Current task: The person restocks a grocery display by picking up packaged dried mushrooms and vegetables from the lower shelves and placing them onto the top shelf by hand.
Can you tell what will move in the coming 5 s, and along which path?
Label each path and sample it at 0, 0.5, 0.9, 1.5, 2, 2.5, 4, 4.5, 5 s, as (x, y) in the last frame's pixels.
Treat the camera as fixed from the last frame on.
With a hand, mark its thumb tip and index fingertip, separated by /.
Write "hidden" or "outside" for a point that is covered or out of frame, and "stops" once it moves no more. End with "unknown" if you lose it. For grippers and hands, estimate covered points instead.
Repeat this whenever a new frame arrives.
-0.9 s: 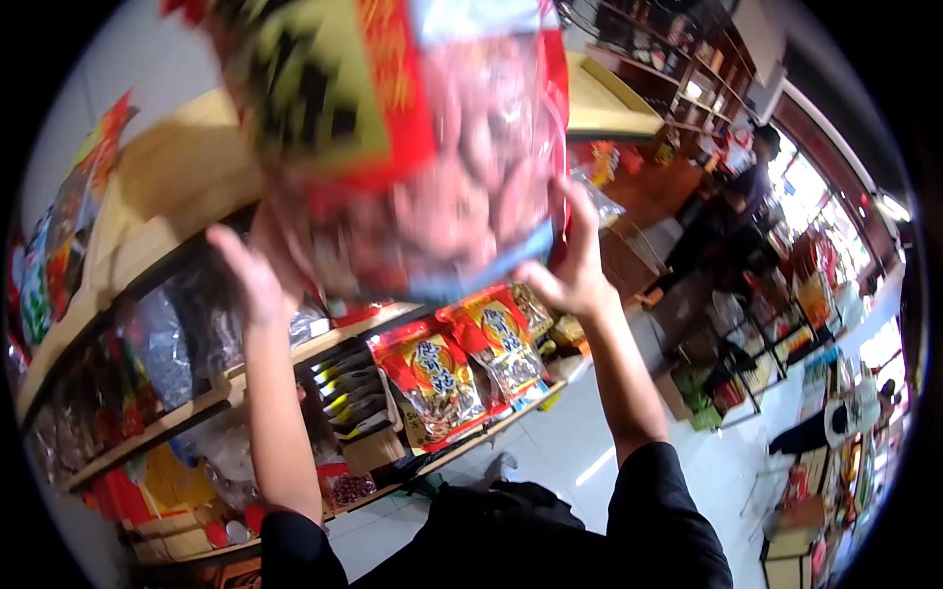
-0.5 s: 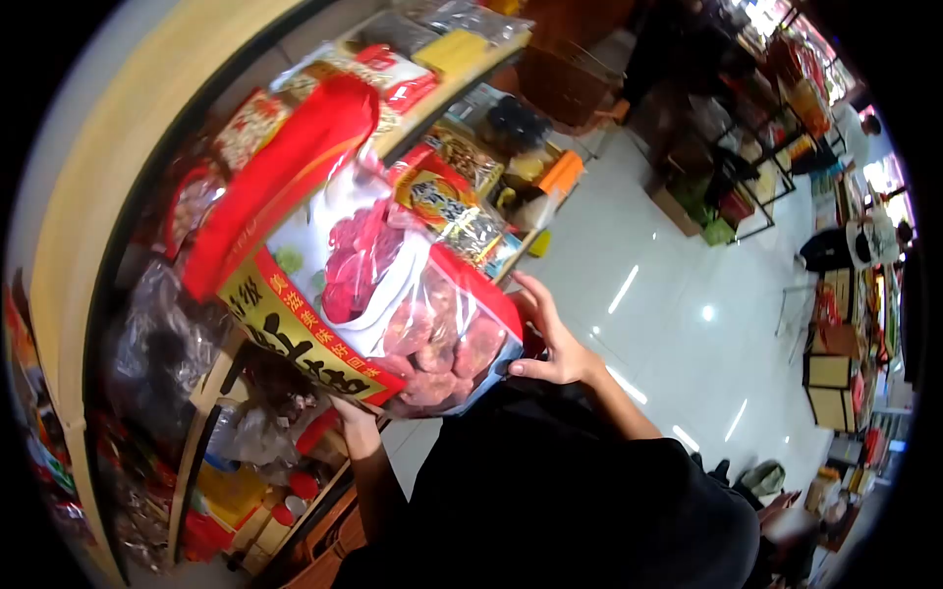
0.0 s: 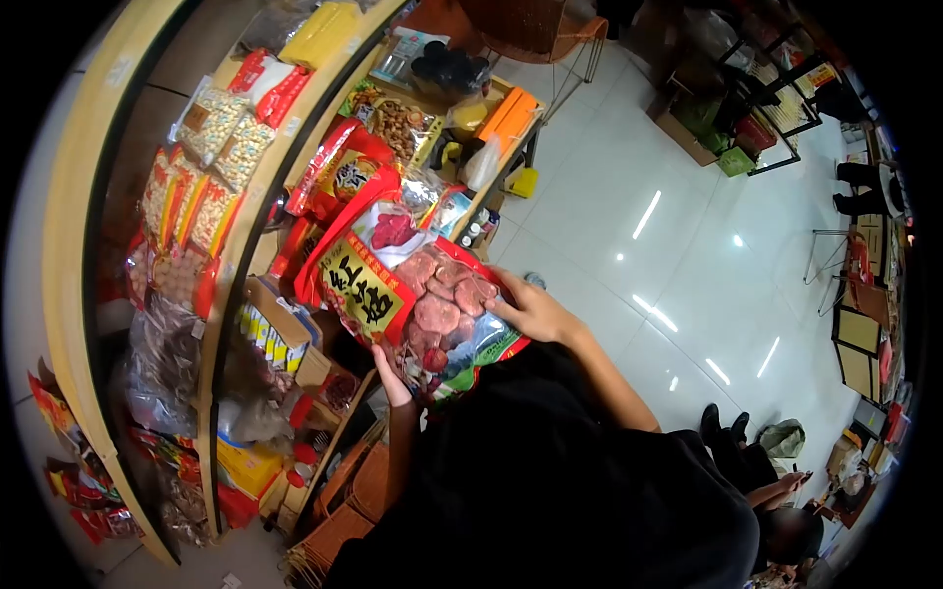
red bag of dried red mushrooms: (413, 287) (441, 250) (429, 219) (368, 193) (379, 132) (404, 110) (411, 114) stops
left hand: (368, 345)/(395, 327) (389, 298)/(418, 275) (389, 263)/(411, 251) (335, 237)/(364, 236) (341, 153)/(364, 162) (374, 144)/(377, 153) (414, 180)/(415, 181) (418, 179)/(415, 182) (420, 179)/(408, 187)
right hand: (490, 304)/(492, 269) (531, 258)/(531, 228) (509, 225)/(515, 206) (420, 187)/(434, 165) (422, 116)/(431, 107) (442, 101)/(449, 92) (471, 116)/(464, 103) stops

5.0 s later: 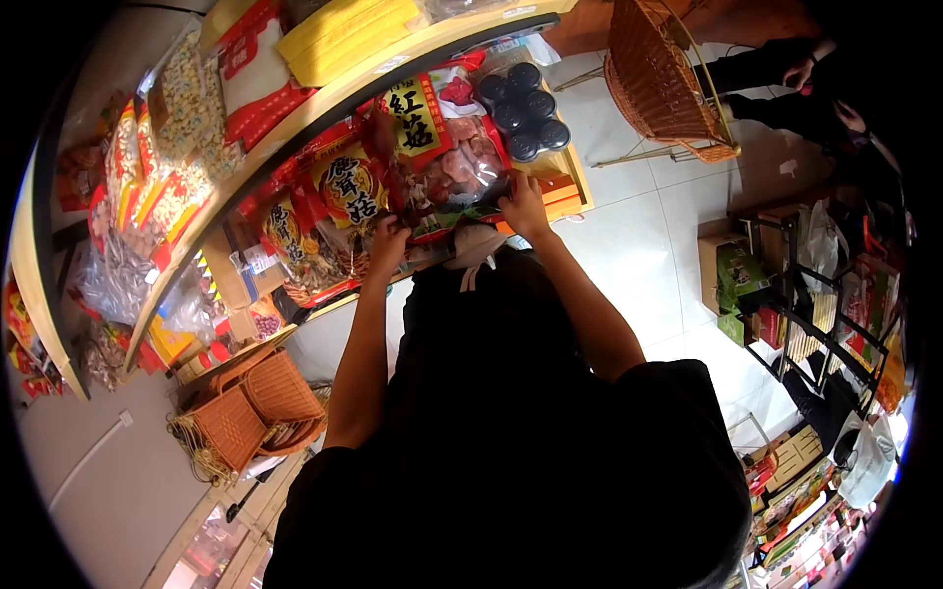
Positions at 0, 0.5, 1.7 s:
red bag of dried red mushrooms: (443, 146) (442, 143) (437, 198)
left hand: (407, 227)/(395, 217) (407, 193)/(405, 189) (378, 263)/(370, 243)
right hand: (503, 199)/(511, 168) (502, 178)/(506, 162) (501, 221)/(489, 203)

